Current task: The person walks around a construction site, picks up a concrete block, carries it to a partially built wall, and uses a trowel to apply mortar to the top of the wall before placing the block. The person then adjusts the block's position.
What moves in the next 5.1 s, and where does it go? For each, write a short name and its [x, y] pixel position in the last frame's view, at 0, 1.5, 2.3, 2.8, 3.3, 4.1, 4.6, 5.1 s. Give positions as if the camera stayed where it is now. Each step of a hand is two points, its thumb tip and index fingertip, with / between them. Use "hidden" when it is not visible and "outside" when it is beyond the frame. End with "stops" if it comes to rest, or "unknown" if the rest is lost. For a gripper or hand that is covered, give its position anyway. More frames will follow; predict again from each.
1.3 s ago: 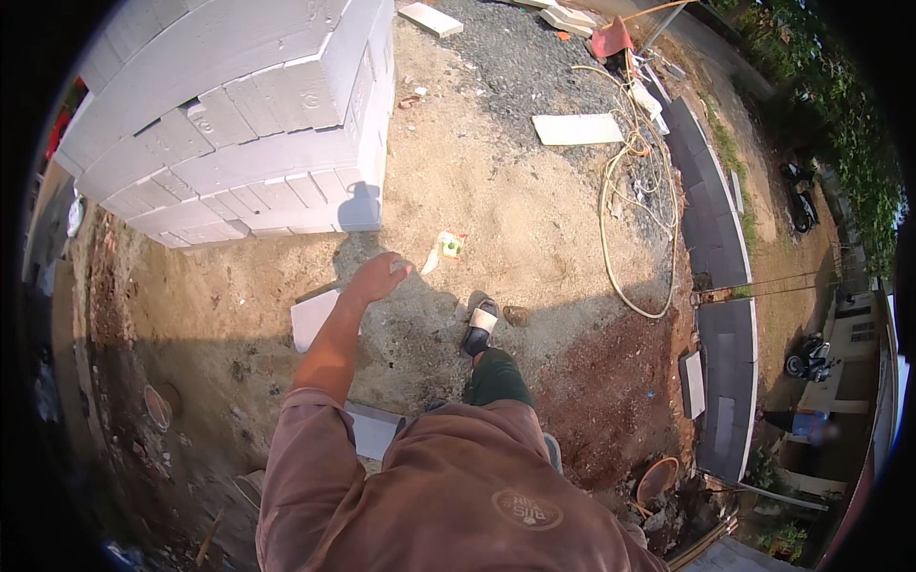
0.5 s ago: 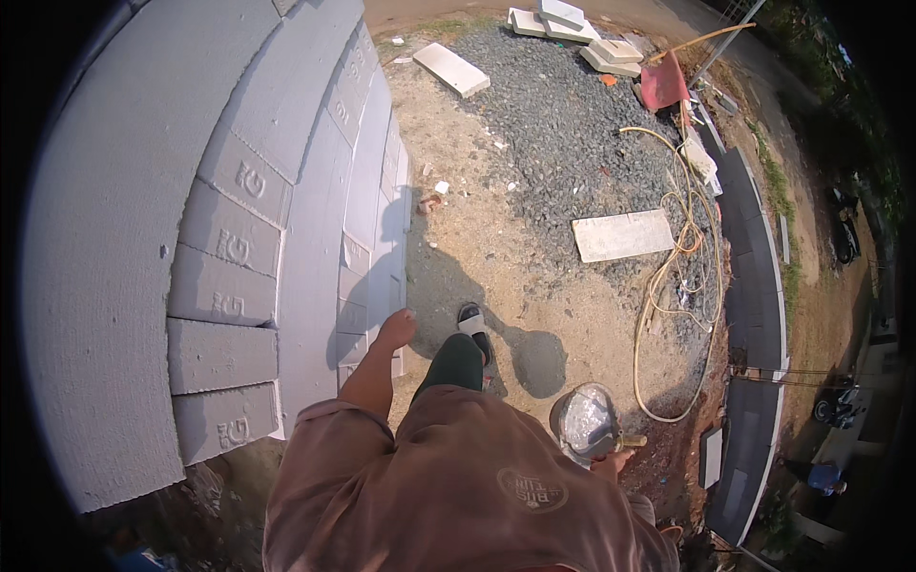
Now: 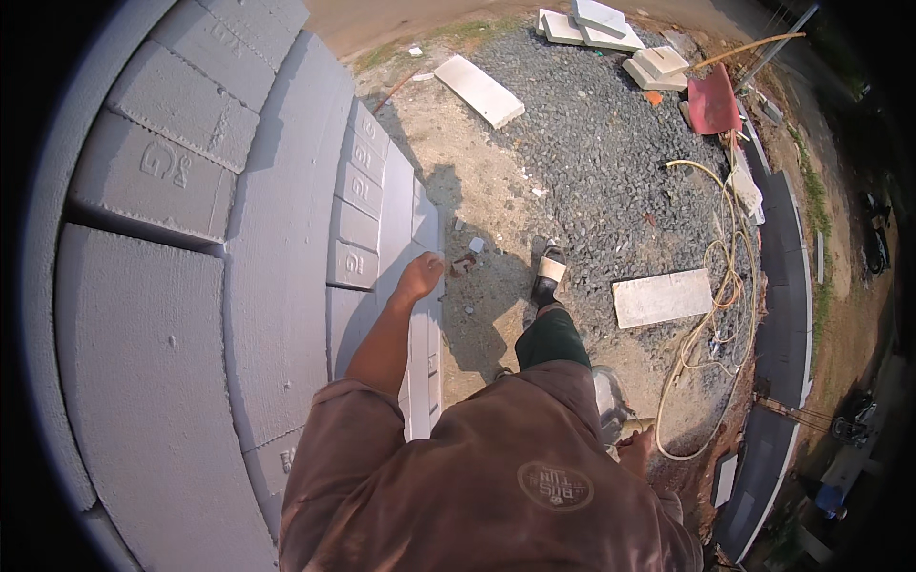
mortar bucket with yellow handle: [607, 403] [560, 54] [527, 1] outside outside outside outside [683, 3]
trowel with wooden handle: [630, 425] [588, 55] outside outside outside outside outside outside
left hand: [439, 267]/[435, 264] [329, 77]/[324, 74] outside outside outside outside outside outside
right hand: [653, 427]/[631, 431] [609, 50]/[593, 60] outside/[548, 6] outside outside outside outside [685, 0]/[678, 2]

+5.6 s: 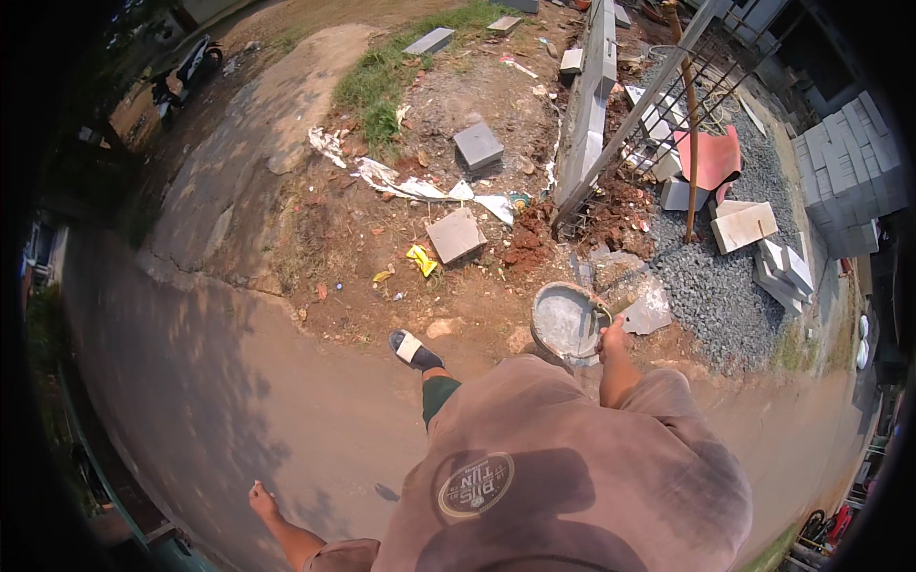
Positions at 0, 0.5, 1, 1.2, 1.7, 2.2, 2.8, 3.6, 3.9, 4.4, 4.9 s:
mortar bucket with yellow handle: [568, 323] [480, 300] [443, 245] [442, 213] [439, 159] [480, 103] [536, 61] [537, 87] [532, 104] [530, 73] [536, 72]
trowel with wooden handle: [613, 323] [525, 305] [486, 269] [479, 248] [463, 195] [509, 131] [560, 86] [549, 109] [547, 127] [543, 97] [550, 98]
left hand: [257, 479]/[264, 483] [223, 414]/[229, 421] [249, 199]/[249, 205] [267, 146]/[265, 151] [280, 114]/[276, 120] [318, 76]/[312, 82] [390, 5]/[385, 9] [424, 17]/[418, 20] [444, 12]/[436, 16] [442, 11]/[437, 16] [462, 8]/[458, 13]
right hand: [625, 316]/[606, 333] [552, 293]/[532, 305] [496, 276]/[475, 282] [489, 250]/[469, 253] [489, 195]/[471, 195] [519, 132]/[498, 135] [558, 87]/[541, 90] [539, 106]/[533, 108] [530, 121]/[528, 125] [543, 92]/[537, 100] [525, 97]/[521, 105]

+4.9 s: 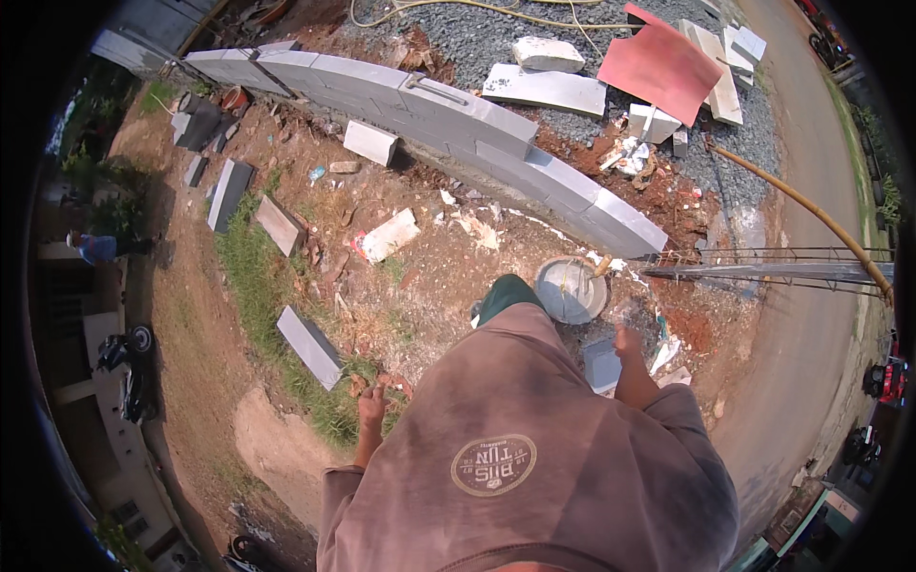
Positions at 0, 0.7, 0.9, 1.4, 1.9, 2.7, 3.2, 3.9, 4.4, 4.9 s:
long grey concrete block: [311, 346] [311, 346] [311, 346] [311, 346] [311, 346] [311, 346] [311, 346] [325, 352] [320, 340] [330, 327]
left hand: [379, 384]/[381, 387] [413, 376]/[413, 377] [445, 421]/[447, 426] [422, 423]/[431, 423] [446, 399]/[455, 396] [392, 401]/[397, 399] [355, 357]/[365, 359] [335, 328]/[346, 337] [339, 381]/[355, 383] [341, 368]/[352, 364]
right hand: [616, 323]/[616, 327] [630, 282]/[634, 291] [585, 221]/[590, 228] [463, 204]/[474, 205] [402, 199]/[413, 198] [329, 191]/[335, 186] [249, 335]/[250, 327] [313, 356]/[305, 356] [318, 327]/[309, 331] [282, 295]/[290, 281]

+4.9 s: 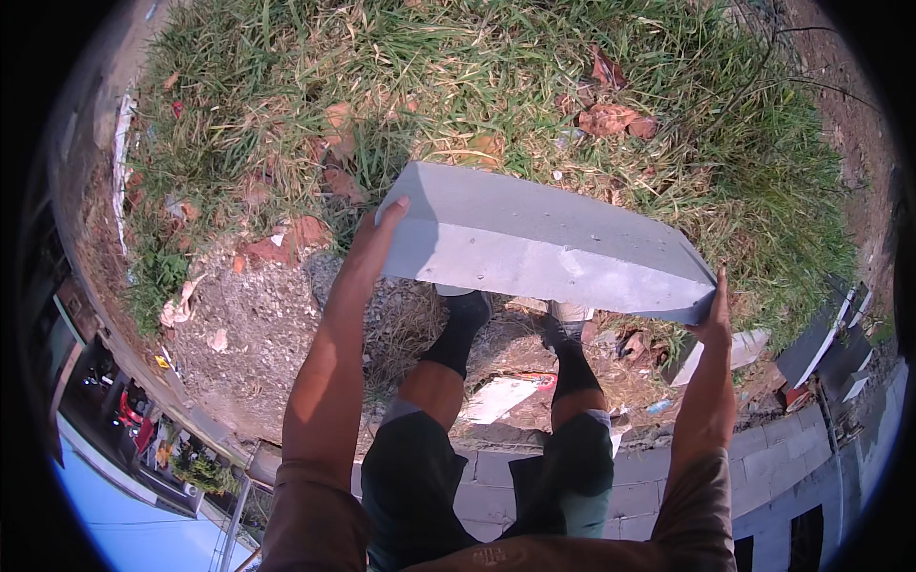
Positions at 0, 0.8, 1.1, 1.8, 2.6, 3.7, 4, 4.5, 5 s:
long grey concrete block: [544, 246] [494, 515] outside [252, 538] [300, 479] [295, 485] stops
left hand: [405, 199]/[401, 206] [382, 553]/[390, 517] outside/[403, 553] [340, 571]/[351, 553] [370, 492]/[389, 484] [248, 544]/[254, 539] [262, 550]/[270, 540] [206, 531]/[203, 521] [247, 524]/[256, 518]
right hand: [723, 271]/[706, 281] [849, 381]/[826, 328] unknown

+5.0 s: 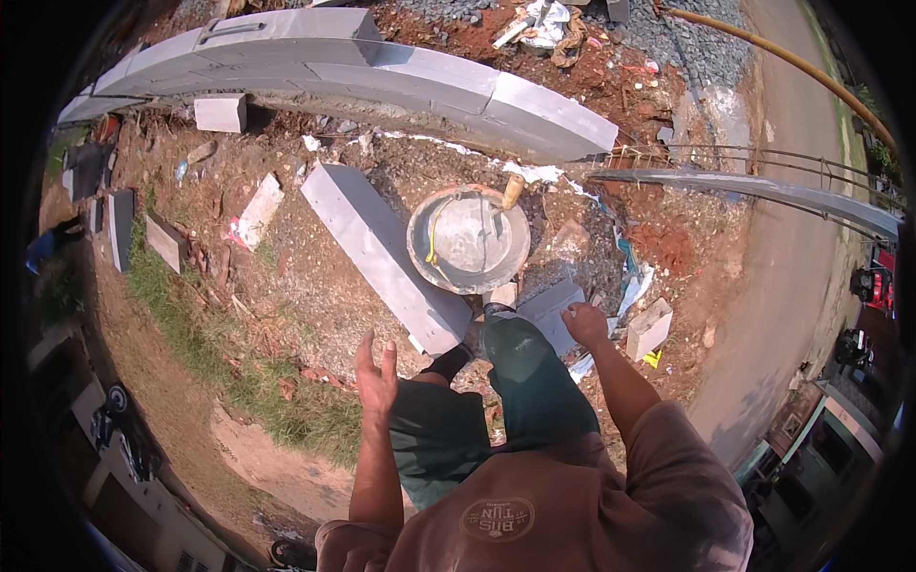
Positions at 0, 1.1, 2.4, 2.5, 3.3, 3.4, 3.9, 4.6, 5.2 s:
trowel with wooden handle: [508, 200] [508, 200] [497, 239] [497, 240] [479, 244] [476, 251] [482, 230] [471, 252] [491, 260]
left hand: [390, 348]/[371, 334] [394, 252]/[379, 237] [406, 243]/[401, 239] [406, 243]/[402, 239] [407, 243]/[409, 241] stops
right hand: [565, 314]/[573, 309] [618, 324]/[625, 332] [522, 241]/[524, 224] [521, 245]/[523, 229] [499, 249]/[495, 240] [499, 261]/[495, 253] [505, 234]/[494, 224] [495, 256]/[486, 248] [518, 268]/[503, 250]

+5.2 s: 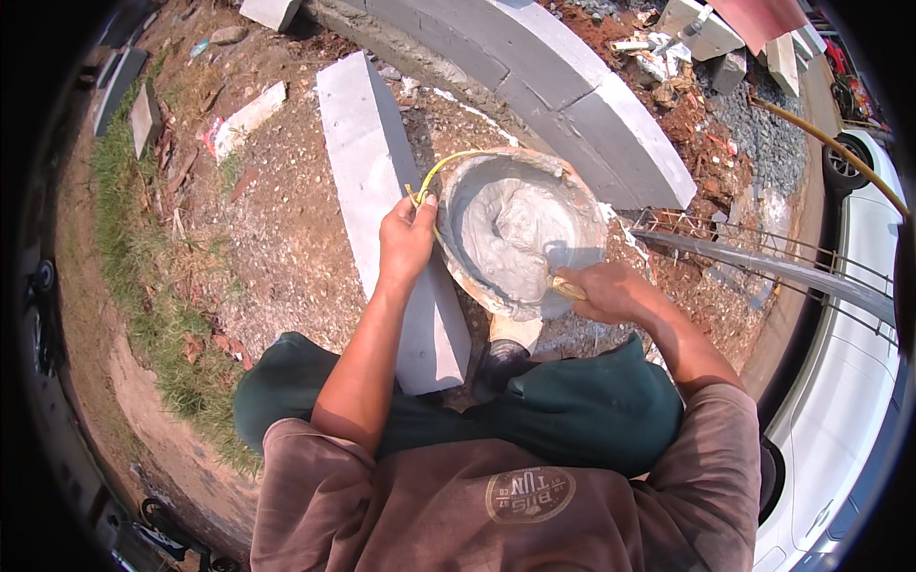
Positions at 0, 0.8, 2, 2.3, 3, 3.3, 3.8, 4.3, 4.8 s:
trowel with wooden handle: [552, 276] [587, 284] [573, 37] [607, 66] [573, 264] [572, 213] [625, 83] [655, 146] [604, 241]
left hand: [433, 198]/[437, 206] [425, 196]/[420, 194] [386, 161]/[357, 142] [386, 156]/[356, 138] [389, 147]/[356, 130] [384, 153]/[354, 135] [386, 156]/[358, 138] [390, 147]/[357, 129] [387, 146]/[355, 129]
right hand: [587, 300]/[571, 269] [598, 301]/[599, 309] [589, 72]/[601, 68] [621, 110]/[630, 113] [590, 281]/[585, 274] [627, 260]/[616, 255] [638, 118]/[647, 107] [665, 190]/[671, 184] [628, 265]/[632, 241]

